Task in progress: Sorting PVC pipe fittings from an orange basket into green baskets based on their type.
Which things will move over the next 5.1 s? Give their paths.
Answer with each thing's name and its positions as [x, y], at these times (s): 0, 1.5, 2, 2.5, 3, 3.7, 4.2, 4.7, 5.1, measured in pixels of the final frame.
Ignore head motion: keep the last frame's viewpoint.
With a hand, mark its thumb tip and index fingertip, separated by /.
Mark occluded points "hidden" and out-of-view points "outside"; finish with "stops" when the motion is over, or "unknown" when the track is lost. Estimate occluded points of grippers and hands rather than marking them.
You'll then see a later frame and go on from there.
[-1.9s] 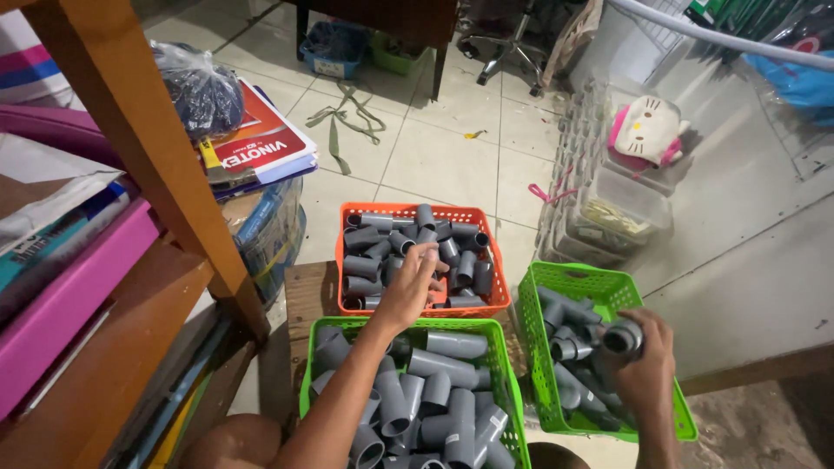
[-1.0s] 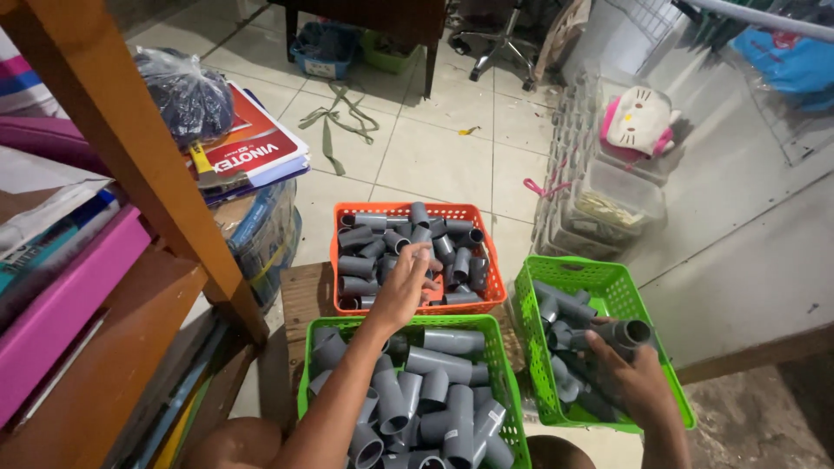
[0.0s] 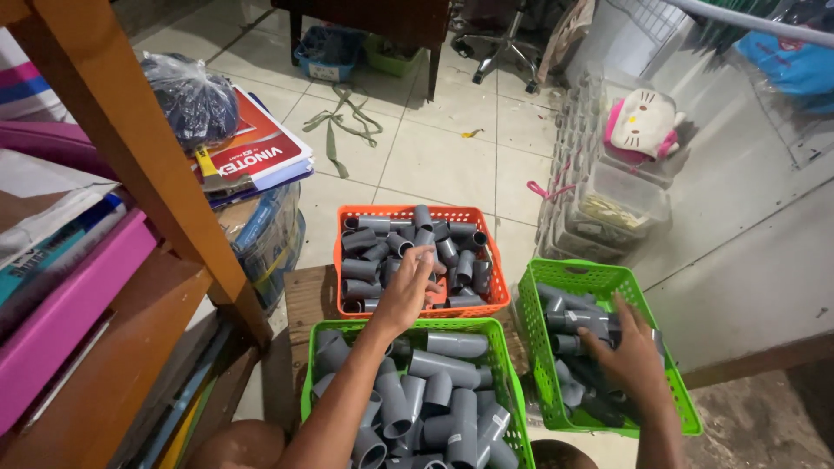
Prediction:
gray PVC tee fitting: [442, 370] [457, 356] [432, 256] [414, 245] [395, 247] [404, 250] [413, 249] [436, 255] [447, 269]
short gray PVC pipe: hidden hidden hidden hidden [434, 274] [455, 245] [453, 246] [470, 237] [463, 241]
left hand: [428, 256]/[436, 249] [426, 256]/[436, 252] [438, 259]/[428, 244] [407, 243]/[403, 238] [391, 239]/[383, 240] [398, 238]/[390, 240] [418, 239]/[403, 238] [435, 257]/[423, 247] [447, 274]/[444, 268]
right hand: [580, 331]/[617, 290] [450, 372]/[454, 343] [465, 255]/[460, 239] [430, 280]/[433, 263] [425, 290]/[430, 269] [470, 250]/[467, 238] [456, 254]/[456, 238] [472, 248]/[472, 228] [474, 248]/[463, 235]

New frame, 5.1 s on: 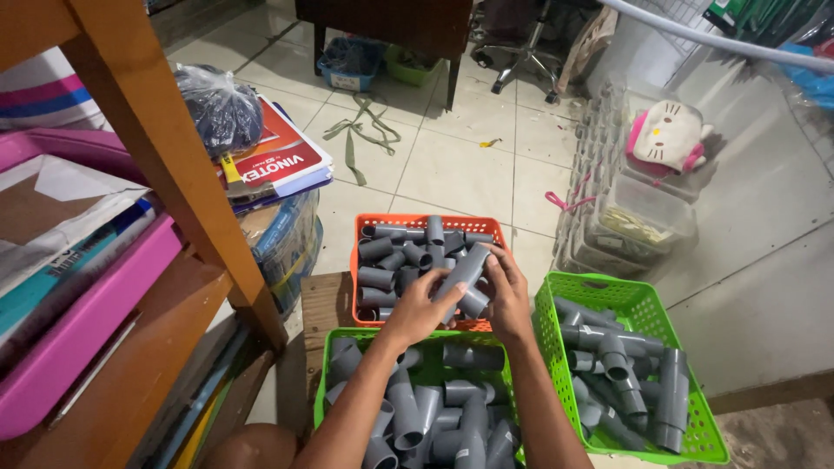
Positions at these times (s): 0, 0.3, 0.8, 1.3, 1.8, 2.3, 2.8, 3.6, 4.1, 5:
gray PVC tee fitting: [463, 280] [448, 280] [431, 268] [429, 266] [424, 273] [424, 270] [433, 269] [445, 276] [424, 249] [441, 265]
short gray PVC pipe: [480, 251] [454, 252] [427, 237] [421, 237] [407, 243] [402, 243] [409, 250] [419, 287] hidden hidden
short gray PVC pipe: hidden hidden hidden hidden [468, 259] [453, 256] [451, 239] [434, 239] [394, 224] [416, 237]
left hand: [462, 285]/[460, 279] [448, 276]/[442, 253] [424, 257]/[414, 226] [421, 257]/[403, 226] [426, 265]/[393, 240] [431, 262]/[396, 240] [379, 246]/[409, 245] [413, 243]/[413, 239] [410, 252]/[375, 226] [433, 262]/[395, 235]
right hand: [490, 260]/[479, 245] [494, 253]/[477, 245] [441, 302]/[439, 270] [440, 293]/[455, 274] [482, 258]/[476, 243] [439, 287]/[457, 231] [438, 298]/[458, 242] [468, 274]/[475, 241] [454, 279]/[455, 261] [494, 252]/[495, 244]

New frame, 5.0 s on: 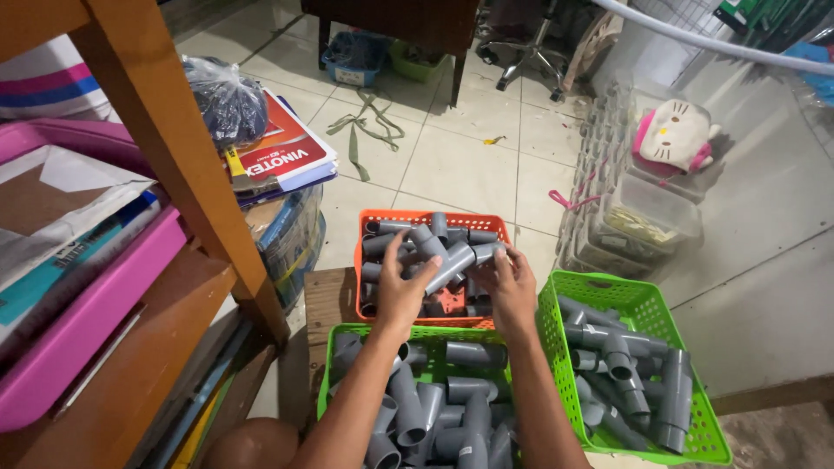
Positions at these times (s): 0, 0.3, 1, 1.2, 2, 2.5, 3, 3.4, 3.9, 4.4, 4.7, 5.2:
gray PVC tee fitting: [446, 263] [454, 271] [452, 261] [448, 255] [613, 280] [617, 321] [594, 307] stops
gray PVC tee fitting: hidden hidden hidden hidden [475, 440] [475, 440] [475, 440] [475, 440] [474, 445] [484, 298] [455, 278] [430, 258]
short gray PVC pipe: [421, 234] [438, 238] [435, 235] hidden hidden hidden hidden hidden hidden hidden hidden hidden
short gray PVC pipe: [487, 253] [492, 251] [480, 247] [457, 228] [623, 266] hidden hidden hidden hidden hidden hidden hidden
left hand: [437, 260]/[400, 232] [451, 270]/[417, 232] [440, 264]/[415, 227] [442, 274]/[427, 225] [444, 267]/[450, 258] [446, 267]/[453, 260] [450, 268]/[458, 264] [466, 286]/[468, 283] [458, 274]/[463, 273] [435, 252]/[472, 271] [459, 261]/[457, 260] [424, 247]/[425, 257]
right hand: [499, 250]/[499, 242] [504, 250]/[504, 244] [467, 264]/[494, 233] [442, 278]/[470, 225] [594, 296]/[609, 271] [626, 338]/[647, 318] [502, 413]/[500, 365] [445, 460]/[441, 410] outside/[453, 444] [511, 303]/[494, 295] [480, 263]/[454, 267] [452, 268]/[463, 248]

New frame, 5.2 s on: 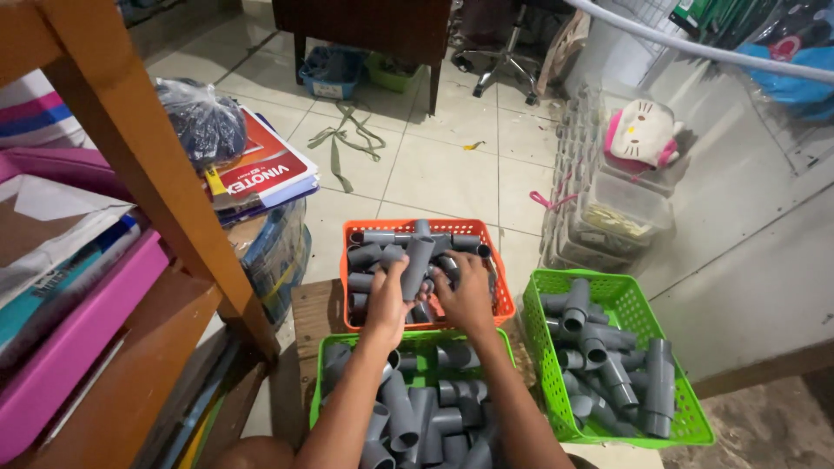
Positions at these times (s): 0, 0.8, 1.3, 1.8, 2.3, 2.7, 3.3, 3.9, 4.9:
gray PVC tee fitting: [413, 264] [420, 261] [420, 260] [429, 263] [410, 261] [414, 265] [417, 269] [435, 270] [423, 272]
short gray PVC pipe: hidden hidden hidden [448, 280] [465, 258] [457, 265] [461, 270] [468, 258] [387, 257]
left hand: [407, 254]/[409, 264] [423, 262]/[411, 264] [425, 263]/[413, 263] [434, 269]/[410, 261] [402, 254]/[386, 255] [407, 256]/[393, 254] [419, 260]/[404, 259] [414, 258]/[413, 258] [410, 258]/[377, 254]
right hand: [436, 273]/[446, 253] [418, 301]/[423, 281] [416, 301]/[425, 281] [429, 296]/[440, 288] [484, 258]/[469, 251] [471, 260]/[454, 255] [476, 263]/[457, 247] [453, 265]/[463, 241] [472, 260]/[460, 243]

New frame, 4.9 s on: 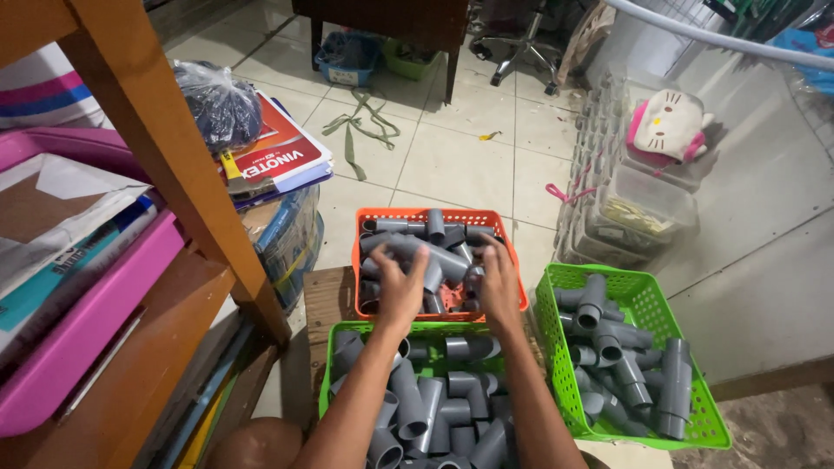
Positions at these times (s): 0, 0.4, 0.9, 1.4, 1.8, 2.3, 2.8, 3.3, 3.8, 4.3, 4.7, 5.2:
gray PVC tee fitting: [437, 262] [425, 252] [422, 249] [429, 263] [420, 257] [433, 261] [463, 262] [448, 268] [411, 256] [412, 258] [418, 261] [419, 262]
short gray PVC pipe: [400, 245] [385, 241] [379, 251] [390, 252] [380, 253] [395, 250] hidden hidden hidden hidden hidden hidden
short gray PVC pipe: hidden hidden hidden hidden [471, 251] [467, 260] [494, 241] [456, 239] [402, 225] [404, 228] [414, 230] [415, 230]
left hand: [424, 247]/[390, 242] [405, 237]/[374, 231] [409, 235]/[374, 242] [420, 239]/[389, 239] [401, 237]/[373, 243] [418, 245]/[393, 237] [447, 266]/[443, 253] [458, 278]/[449, 239] [410, 245]/[394, 227] [414, 248]/[394, 232] [420, 250]/[404, 236] [421, 250]/[406, 241]
right hand: [486, 251]/[475, 233] [435, 279]/[448, 273] [433, 301]/[440, 290] [437, 294]/[447, 285] [487, 246]/[471, 247] [468, 249]/[458, 241] [485, 246]/[494, 233] [480, 249]/[465, 226] [440, 277]/[453, 252] [432, 284]/[455, 251] [433, 289]/[460, 246] [450, 282]/[449, 264]

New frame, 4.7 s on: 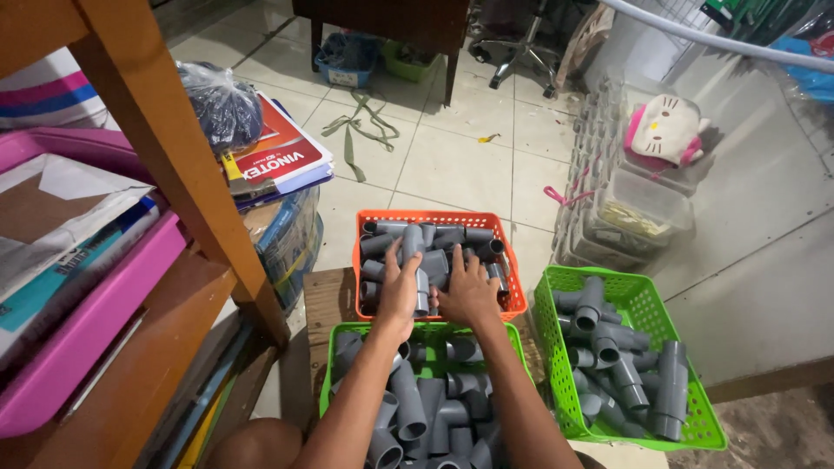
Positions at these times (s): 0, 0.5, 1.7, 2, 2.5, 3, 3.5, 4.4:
right hand: [432, 291]/[459, 249] [449, 284]/[448, 266] [454, 278]/[453, 267] [461, 262]/[462, 247] [484, 266]/[480, 251] [487, 270]/[476, 250] [441, 282]/[466, 239] [438, 295]/[458, 247]

